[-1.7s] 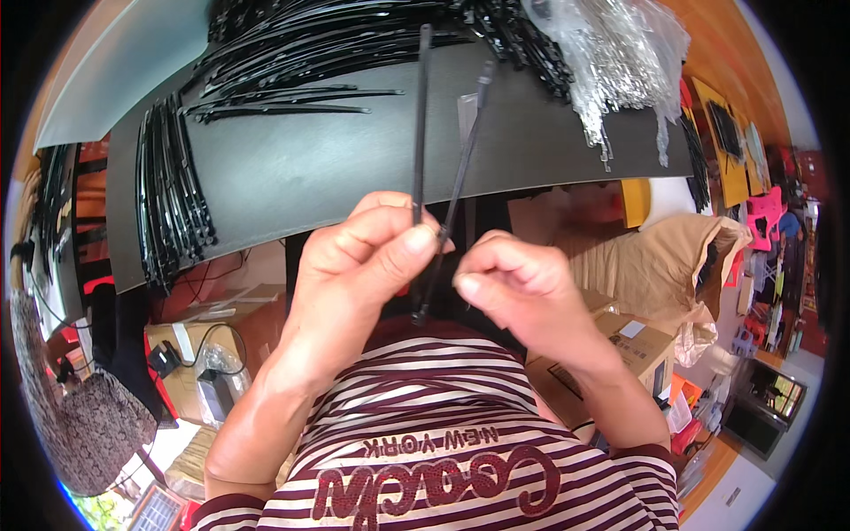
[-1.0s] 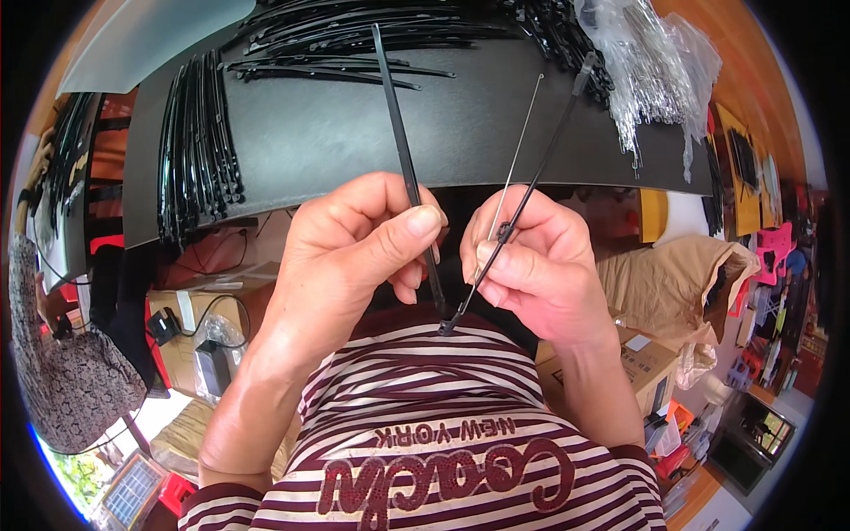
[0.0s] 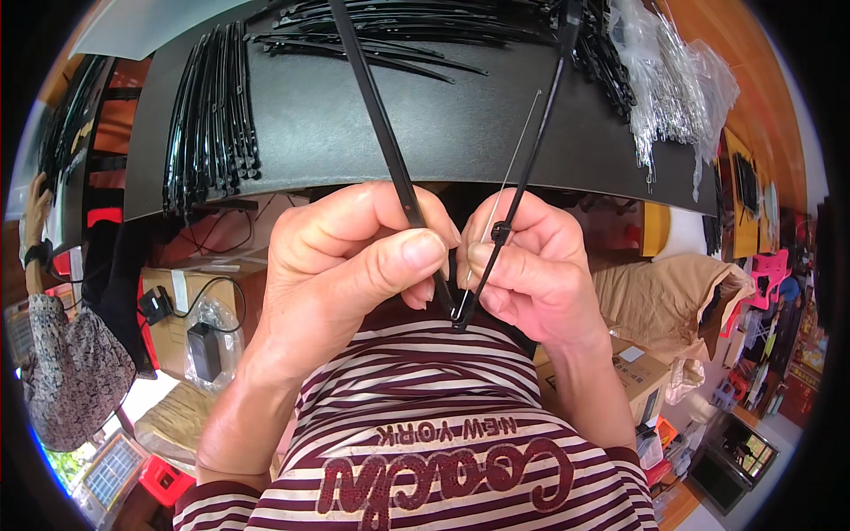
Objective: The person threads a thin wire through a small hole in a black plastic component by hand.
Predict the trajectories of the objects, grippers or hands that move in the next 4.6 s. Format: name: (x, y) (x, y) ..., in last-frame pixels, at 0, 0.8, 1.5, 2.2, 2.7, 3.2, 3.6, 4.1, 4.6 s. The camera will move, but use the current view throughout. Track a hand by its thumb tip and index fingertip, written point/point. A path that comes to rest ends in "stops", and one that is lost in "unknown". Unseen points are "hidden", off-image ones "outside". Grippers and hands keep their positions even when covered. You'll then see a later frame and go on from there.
black hinged plastic rib: (405, 192) (441, 173) (440, 167) (464, 181) (462, 182) (459, 179) (465, 188) (259, 156) (164, 128)
thin hooked metal wire: (502, 192) (509, 164) (521, 156) (518, 165) (517, 163) (514, 163) (530, 170) hidden hidden
left hand: (438, 239)/(442, 242) (449, 226)/(454, 229) (448, 220)/(451, 218) (453, 238)/(446, 225) (454, 235)/(443, 222) (454, 220)/(452, 218) (456, 227)/(459, 233) (252, 181)/(270, 141) (182, 147)/(177, 127)
right hand: (478, 245)/(485, 248) (478, 223)/(473, 226) (496, 185)/(487, 199) (490, 189)/(484, 198) (494, 178)/(484, 199) (492, 181)/(497, 207) (490, 197)/(490, 203) (493, 124)/(502, 103) (501, 79)/(509, 71)

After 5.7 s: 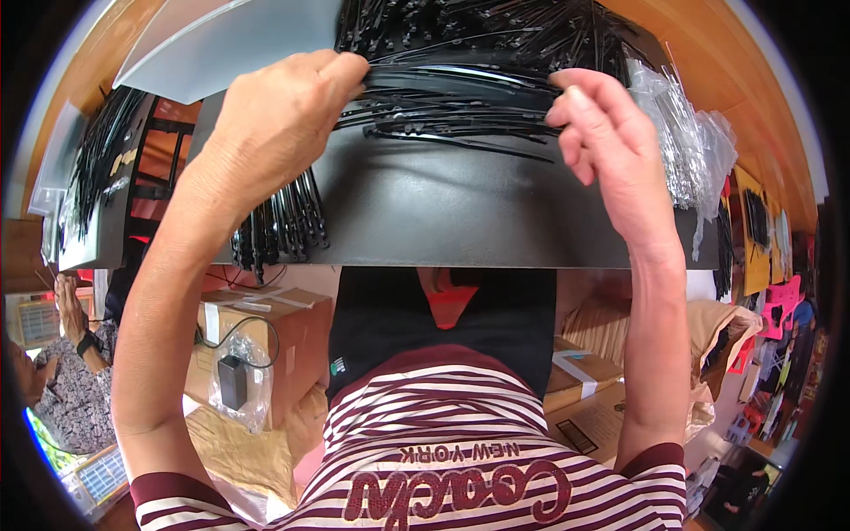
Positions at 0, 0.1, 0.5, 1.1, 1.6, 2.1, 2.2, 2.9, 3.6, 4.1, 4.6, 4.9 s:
black hinged plastic rib: (452, 72) (421, 39) (388, 94) (446, 137) (298, 152) (383, 122) (412, 116) (496, 234) (482, 229) (474, 233) (483, 239) (504, 244)
black hinged plastic rib: (458, 80) (473, 61) (447, 119) (439, 138) (490, 195) (492, 203) (465, 165) (510, 157) stops
thin hooked metal wire: hidden hidden hidden hidden hidden hidden hidden hidden (650, 202) (660, 210) (668, 198) (673, 216)
left hand: (337, 89)/(351, 66) (337, 63)/(338, 53) (378, 96)/(382, 140) (445, 164)/(455, 195) (301, 173)/(317, 180) (381, 150)/(389, 163) (407, 163)/(416, 176) (502, 306)/(498, 305) (489, 300)/(477, 300) (480, 300)/(468, 301) (488, 304)/(476, 304) (507, 304)/(498, 305)
right hand: (568, 103)/(551, 105) (606, 105)/(589, 102) (457, 107)/(424, 127) (497, 126)/(488, 148) (612, 132)/(595, 130) (524, 190)/(538, 162) (519, 194)/(539, 155) (667, 231)/(665, 236) (657, 237)/(657, 245) (675, 246)/(678, 251) (677, 230)/(679, 242) (690, 252)/(688, 255)

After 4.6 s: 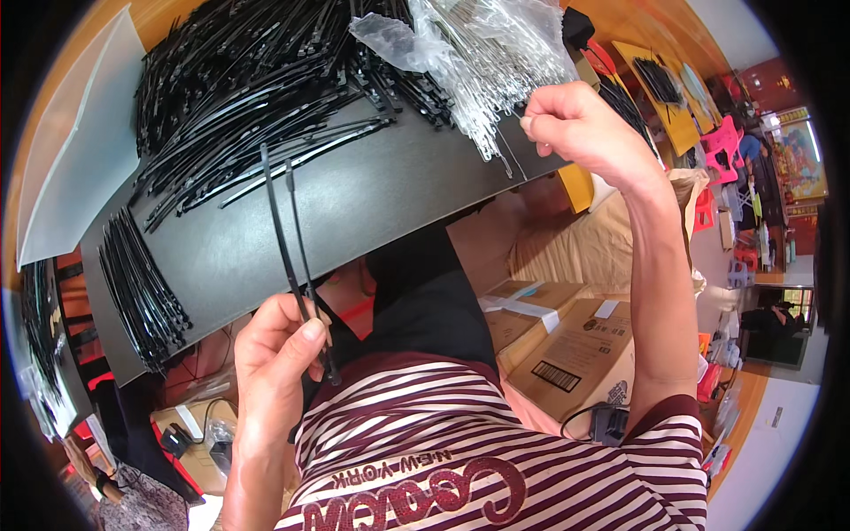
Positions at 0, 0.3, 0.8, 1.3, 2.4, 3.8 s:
black hinged plastic rib: (287, 259) (308, 253) (296, 244) (259, 244) (249, 254) (221, 295)
thin hooked metal wire: (505, 101) (520, 116) (551, 134) (527, 169) (311, 213) (295, 262)
left hand: (316, 318)/(318, 320) (335, 309)/(337, 312) (323, 302)/(326, 305) (286, 290)/(294, 293) (277, 291)/(286, 290) (272, 354)/(283, 344)
right hand: (532, 128)/(543, 140) (560, 143)/(560, 148) (614, 160)/(619, 163) (563, 191)/(571, 190) (305, 262)/(312, 263) (308, 308)/(310, 307)

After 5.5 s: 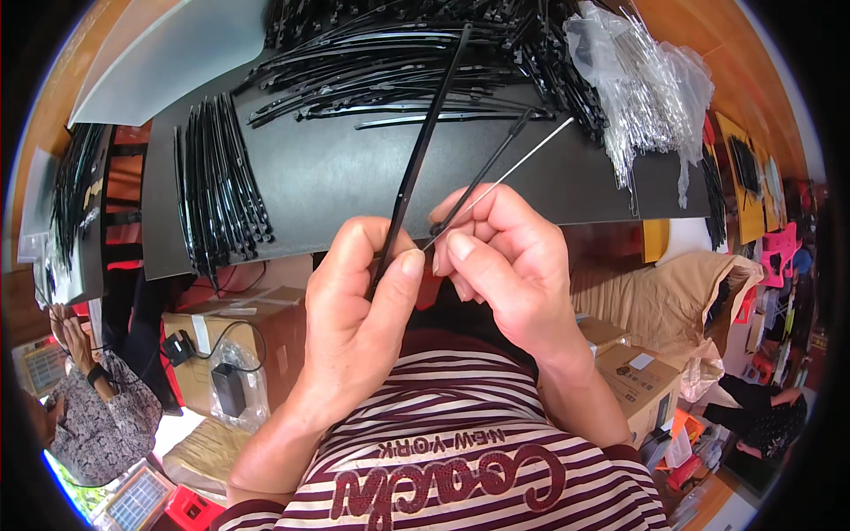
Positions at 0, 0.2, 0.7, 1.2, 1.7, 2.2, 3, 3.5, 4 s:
black hinged plastic rib: (405, 192) (427, 195) (442, 208) (422, 215) (135, 208) (183, 201) (173, 190) (173, 190) hidden
black hinged plastic rib: (452, 118) (452, 118) (452, 118) (452, 118) (452, 118) (448, 140) (485, 125) (500, 149) (467, 207)
thin hooked metal wire: (491, 187) (501, 180) (513, 192) (490, 182) hidden hidden hidden hidden hidden
left hand: (419, 256)/(411, 255) (419, 255)/(414, 256) (435, 261)/(432, 270) (430, 273)/(438, 277) (151, 221)/(159, 236) (181, 225)/(174, 225) (332, 137)/(332, 123) (507, 224)/(516, 211) (481, 293)/(495, 291)
right hand: (459, 238)/(445, 226) (457, 239)/(451, 241) (459, 243)/(468, 253) (474, 220)/(456, 238) (478, 124)/(477, 104) (493, 139)/(501, 137) (530, 158)/(527, 142) (506, 167)/(497, 148) (477, 231)/(482, 248)

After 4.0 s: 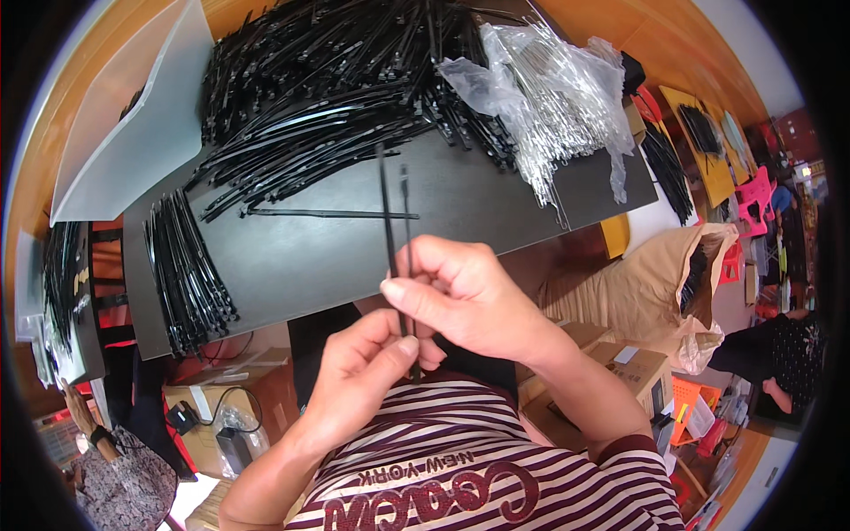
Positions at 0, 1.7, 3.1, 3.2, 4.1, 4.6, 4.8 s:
black hinged plastic rib: (393, 263) (339, 284) (317, 276) (310, 276) (314, 297) (303, 308) (299, 308)
thin hooked metal wire: hidden (583, 186) (426, 237) (440, 238) (383, 294) stops
left hand: (412, 340)/(429, 334) (368, 332)/(376, 337) (342, 317)/(343, 308) (333, 315)/(336, 305) (323, 339)/(336, 318) (318, 353)/(330, 329) (318, 357)/(328, 335)
right hand: (391, 290)/(402, 302) (613, 225)/(609, 229) (417, 270)/(417, 279) (427, 275)/(427, 282) (388, 316)/(386, 311) (385, 319)/(387, 315) unknown

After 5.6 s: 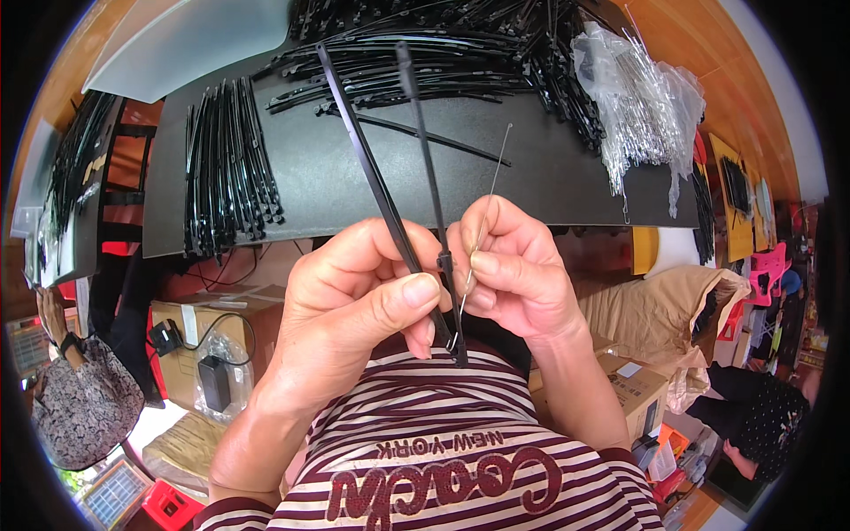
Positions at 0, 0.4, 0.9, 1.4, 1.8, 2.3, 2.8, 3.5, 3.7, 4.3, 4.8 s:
black hinged plastic rib: (392, 219) (388, 211) (393, 217) (373, 191) (418, 183) (406, 188) (422, 198) (411, 203) (230, 193) (192, 179) (191, 171)
thin hooked metal wire: (481, 226) (483, 223) (466, 225) (423, 188) (502, 182) (476, 183) (477, 186) hidden hidden hidden hidden
black hinged plastic rib: (417, 133) (417, 133) (417, 133) (417, 133) (417, 133) (417, 133) (417, 133) (417, 133) (417, 133) (386, 128) (358, 163)
left hand: (426, 277)/(434, 258) (430, 288)/(440, 264) (417, 262)/(415, 256) (391, 234)/(385, 243) (431, 252)/(424, 238) (426, 242)/(419, 235) (422, 249)/(422, 254) (406, 245)/(419, 244) (230, 205)/(252, 176) (184, 202)/(186, 184) (178, 193)/(173, 172)
right hand: (484, 255)/(483, 252) (482, 250)/(484, 250) (439, 236)/(438, 241) (435, 239)/(438, 222) (464, 214)/(458, 212) (459, 210)/(455, 210) (450, 218)/(463, 228) (464, 221)/(464, 214) (488, 165)/(495, 138) (484, 149)/(484, 144) (468, 160)/(449, 148)

